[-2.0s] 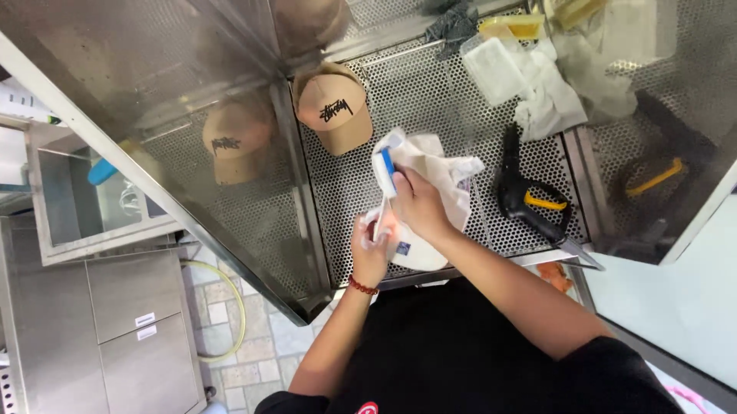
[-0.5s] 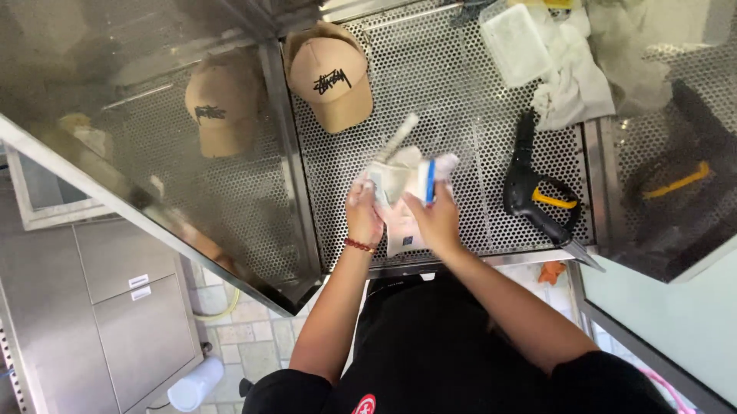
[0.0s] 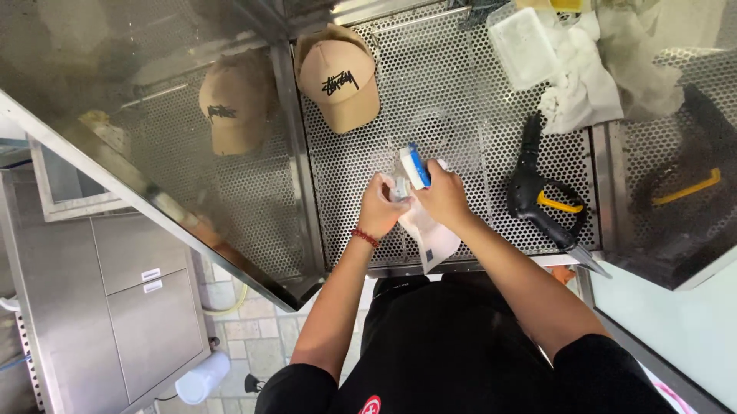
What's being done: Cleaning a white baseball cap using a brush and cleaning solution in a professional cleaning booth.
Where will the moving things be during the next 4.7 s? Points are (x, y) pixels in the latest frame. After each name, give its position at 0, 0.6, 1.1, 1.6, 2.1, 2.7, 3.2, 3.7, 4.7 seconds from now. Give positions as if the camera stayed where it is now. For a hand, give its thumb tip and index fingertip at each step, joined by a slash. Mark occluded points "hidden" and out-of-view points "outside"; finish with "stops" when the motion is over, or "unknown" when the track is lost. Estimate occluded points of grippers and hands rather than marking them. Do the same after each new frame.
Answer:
white baseball cap: (424, 224) (418, 199) (413, 203) (415, 195) (420, 193) (417, 188) (415, 197) (431, 194) (411, 190)
blue and red scrub brush: (416, 169) (409, 151) (431, 153) (397, 193) (390, 202) (414, 186) (408, 201) (399, 241) (531, 29)
left hand: (408, 198)/(394, 187) (384, 191)/(387, 182) (390, 194)/(393, 175) (377, 189)/(381, 180) (383, 203)/(385, 180) (377, 198)/(377, 177) (382, 203)/(375, 184) (394, 206)/(402, 206) (368, 190)/(381, 181)
right hand: (411, 186)/(424, 172) (415, 177)/(428, 156) (421, 185)/(439, 156) (399, 210)/(406, 181) (391, 218)/(400, 193) (403, 199)/(417, 192) (405, 222)/(412, 206) (419, 236)/(409, 222) (532, 46)/(551, 36)

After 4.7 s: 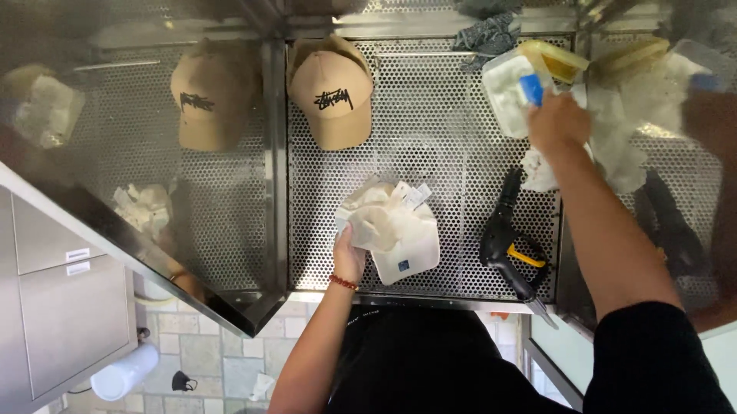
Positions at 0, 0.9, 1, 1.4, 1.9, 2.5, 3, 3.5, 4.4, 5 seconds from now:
white baseball cap: (391, 228) (396, 234) (403, 235) (400, 232) (402, 237) (403, 240) (393, 244) (374, 223) (397, 242) (401, 259)
blue and red scrub brush: (532, 91) (372, 215) (378, 211) (361, 222) (357, 228) (361, 231) (389, 227) (377, 244) (390, 234) (450, 232)
left hand: (348, 222)/(362, 213) (340, 221)/(371, 217) (346, 223)/(372, 212) (338, 219)/(368, 220) (341, 224)/(369, 215) (342, 230)/(367, 216) (338, 232)/(369, 219) (359, 240)/(361, 234) (356, 244)/(375, 236) (379, 228)/(380, 201)
right hand: (531, 108)/(549, 102) (379, 235)/(381, 212) (378, 224)/(385, 205) (372, 240)/(370, 221) (362, 250)/(365, 240) (367, 249)/(368, 237) (385, 229)/(388, 222) (376, 259)/(383, 237) (391, 252)/(397, 229) (441, 256)/(449, 247)

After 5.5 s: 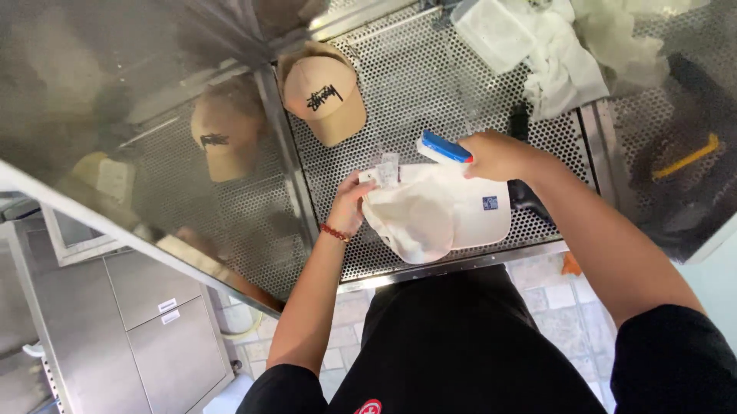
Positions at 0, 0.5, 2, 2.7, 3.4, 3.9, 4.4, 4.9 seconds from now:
white baseball cap: (432, 210) (436, 199) (412, 185) (402, 173) (401, 176) (397, 176) (388, 175) (390, 187)
blue and red scrub brush: (444, 149) (424, 141) (493, 35) (384, 183) (379, 209) (387, 201) (370, 211) (366, 208)
left hand: (373, 185)/(377, 175) (375, 194)/(377, 175) (376, 193)/(388, 200) (369, 202)/(379, 200) (360, 201)/(371, 199) (358, 206)/(364, 201) (359, 206)/(348, 196) (352, 185)/(365, 184)
right hand: (467, 178)/(468, 164) (460, 155)/(454, 144) (492, 49)/(501, 44) (389, 208)/(392, 186) (387, 222)/(387, 199) (391, 215)/(392, 198) (373, 221)/(374, 211) (370, 224)/(370, 203)

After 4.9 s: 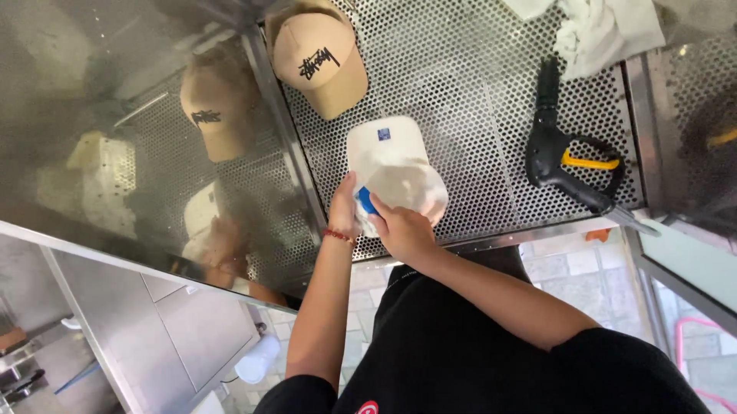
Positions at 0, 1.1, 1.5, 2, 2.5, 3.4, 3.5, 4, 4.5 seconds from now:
white baseball cap: (395, 173) (416, 143) (395, 138) (382, 158) (414, 141) (407, 151) (402, 156) (401, 149) (402, 139)
blue and red scrub brush: (367, 201) (403, 157) (394, 146) (426, 161) (424, 164) (410, 226) (416, 227) (398, 184) (388, 190)
left hand: (353, 173)/(368, 169) (361, 152)/(394, 131) (344, 155)/(376, 129) (321, 166)/(349, 135) (373, 172)/(392, 154) (406, 191)/(407, 194) (397, 192)/(398, 190) (385, 192)/(392, 184) (383, 186)/(389, 185)
right hand: (372, 219)/(372, 195) (415, 166)/(424, 140) (398, 170)/(401, 141) (425, 183)/(437, 155) (410, 199)/(422, 195) (425, 213)/(425, 211) (421, 221)/(427, 216) (403, 205)/(403, 174) (401, 209)/(398, 185)

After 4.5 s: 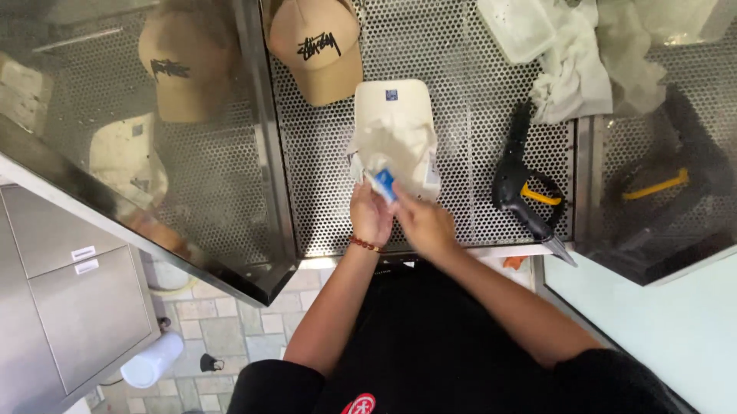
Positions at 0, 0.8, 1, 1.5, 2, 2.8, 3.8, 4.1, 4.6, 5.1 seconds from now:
white baseball cap: (395, 138) (407, 146) (399, 148) (408, 181) (422, 181) (427, 179) (426, 178) (403, 176) (336, 160) (399, 172)
blue and red scrub brush: (383, 185) hidden hidden hidden hidden hidden hidden hidden (467, 189) (449, 169)
left hand: (368, 182)/(375, 182) (376, 184)/(361, 163) (395, 193)/(364, 162) (427, 229)/(437, 201) (416, 237)/(387, 192) (430, 203)/(438, 169) (356, 192)/(386, 168) (383, 173)/(399, 157) (342, 176)/(363, 148) (375, 182)/(420, 152)
right hand: (394, 206)/(394, 182) (385, 192)/(377, 181) (389, 187)/(382, 187) (413, 214)/(399, 204) (434, 192)/(416, 201) (424, 203)/(414, 209) (441, 195)/(433, 222) (435, 197)/(426, 221) (468, 206)/(481, 173) (444, 147)/(469, 150)

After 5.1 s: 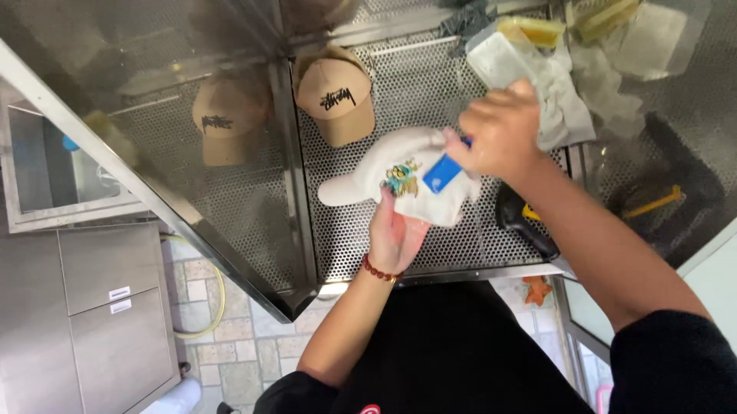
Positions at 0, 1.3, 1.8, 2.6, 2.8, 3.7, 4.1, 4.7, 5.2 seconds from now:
white baseball cap: (403, 176) (398, 166) (394, 173) (435, 230) (431, 228) (386, 223) (404, 228) (390, 216) (410, 220)
blue and red scrub brush: (444, 170) (411, 213) (476, 205) (462, 145) (473, 121) (446, 157) (437, 128) (426, 128) (444, 112)
left hand: (382, 184)/(420, 160) (379, 176)/(409, 155) (406, 192)/(396, 157) (419, 213)/(425, 203) (415, 210)/(420, 189) (348, 185)/(346, 197) (360, 207)/(356, 186) (347, 207)/(351, 213) (360, 221)/(353, 227)
right hand: (439, 152)/(460, 153) (433, 173)/(445, 177) (444, 223)/(447, 221) (457, 202)/(445, 195) (460, 185)/(474, 171) (436, 196)/(440, 187) (439, 186)/(433, 175) (416, 176)/(416, 157) (438, 157)/(436, 149)

